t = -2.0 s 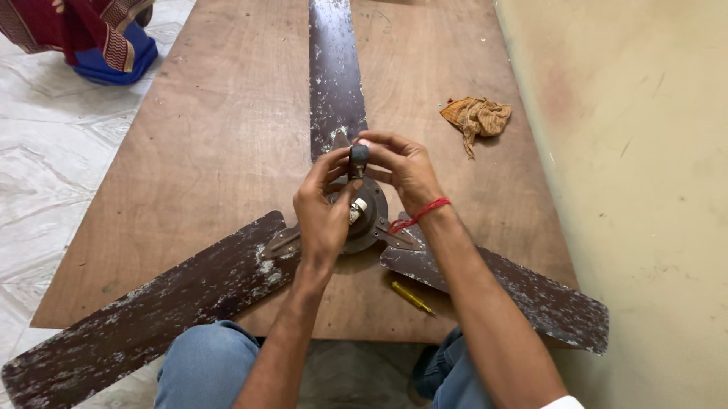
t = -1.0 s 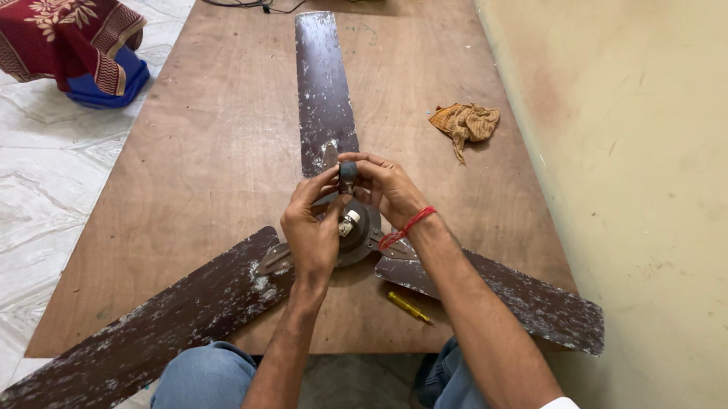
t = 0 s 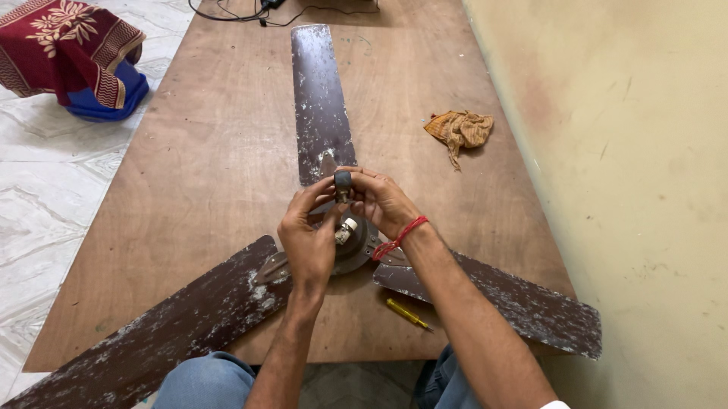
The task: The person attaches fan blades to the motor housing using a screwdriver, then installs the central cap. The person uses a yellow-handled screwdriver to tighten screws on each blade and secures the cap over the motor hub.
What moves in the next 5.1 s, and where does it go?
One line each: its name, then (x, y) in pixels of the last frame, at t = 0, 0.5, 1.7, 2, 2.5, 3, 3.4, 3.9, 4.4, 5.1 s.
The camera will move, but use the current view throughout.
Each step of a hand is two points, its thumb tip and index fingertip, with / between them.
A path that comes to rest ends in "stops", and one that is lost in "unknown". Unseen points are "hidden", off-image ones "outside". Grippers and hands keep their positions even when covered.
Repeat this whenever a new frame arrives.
right hand: (350, 173)/(338, 170) (350, 173)/(338, 170) (353, 172)/(339, 168) (353, 170)/(341, 170) (353, 163)/(341, 170) (356, 164)/(344, 169) (357, 165)/(346, 168) (361, 164)/(354, 164) (355, 171)/(349, 167) (353, 181)/(348, 174)

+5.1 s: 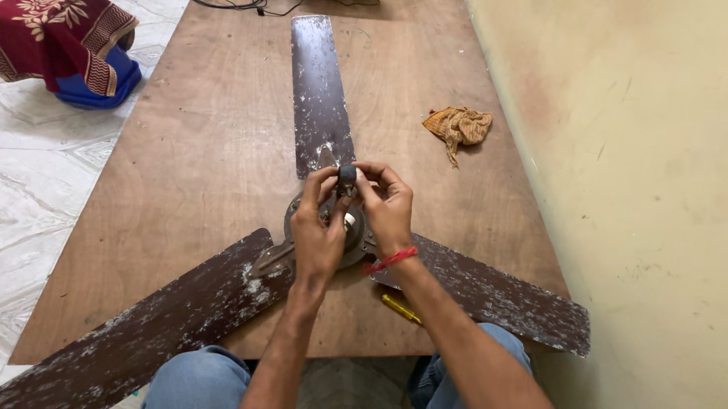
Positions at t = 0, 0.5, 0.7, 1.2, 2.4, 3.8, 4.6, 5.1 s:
left hand: (346, 197)/(339, 170) (326, 203)/(337, 171) (327, 193)/(336, 172) (331, 182)/(340, 171) (341, 184)/(344, 171) (321, 169)/(335, 183) (328, 171)/(338, 192) (328, 170)/(344, 186)
right hand: (357, 173)/(353, 166) (337, 198)/(354, 194) (335, 197)/(352, 201) (340, 195)/(333, 208) (340, 198)/(346, 204) (332, 196)/(320, 209) (340, 194)/(325, 208) (344, 191)/(326, 206)

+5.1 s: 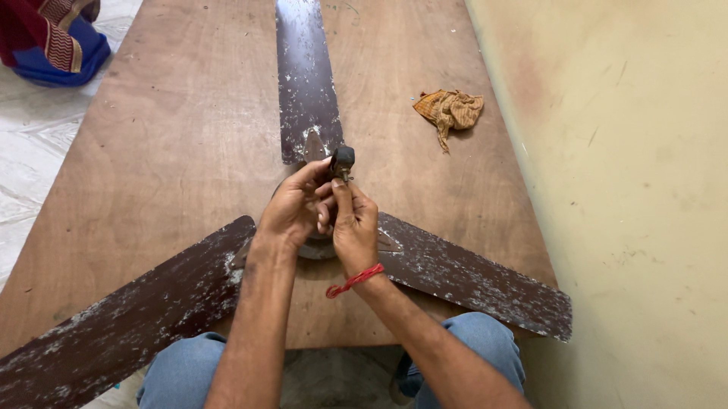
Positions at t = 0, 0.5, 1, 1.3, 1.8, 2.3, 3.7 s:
brown three-blade ceiling fan: (320, 220) (322, 220) (318, 221) (321, 222) (333, 233) (322, 216) (321, 206)
left hand: (322, 157)/(338, 174) (323, 156)/(330, 179) (323, 170)/(330, 157) (341, 185)/(321, 153) (350, 160)/(334, 131) (302, 140)/(289, 117) (306, 121)/(315, 88)
right hand: (339, 179)/(320, 195) (343, 179)/(322, 192) (334, 203)/(332, 213) (353, 250)/(357, 236) (386, 288)/(389, 265) (380, 288)/(378, 273) (374, 305)/(378, 277)

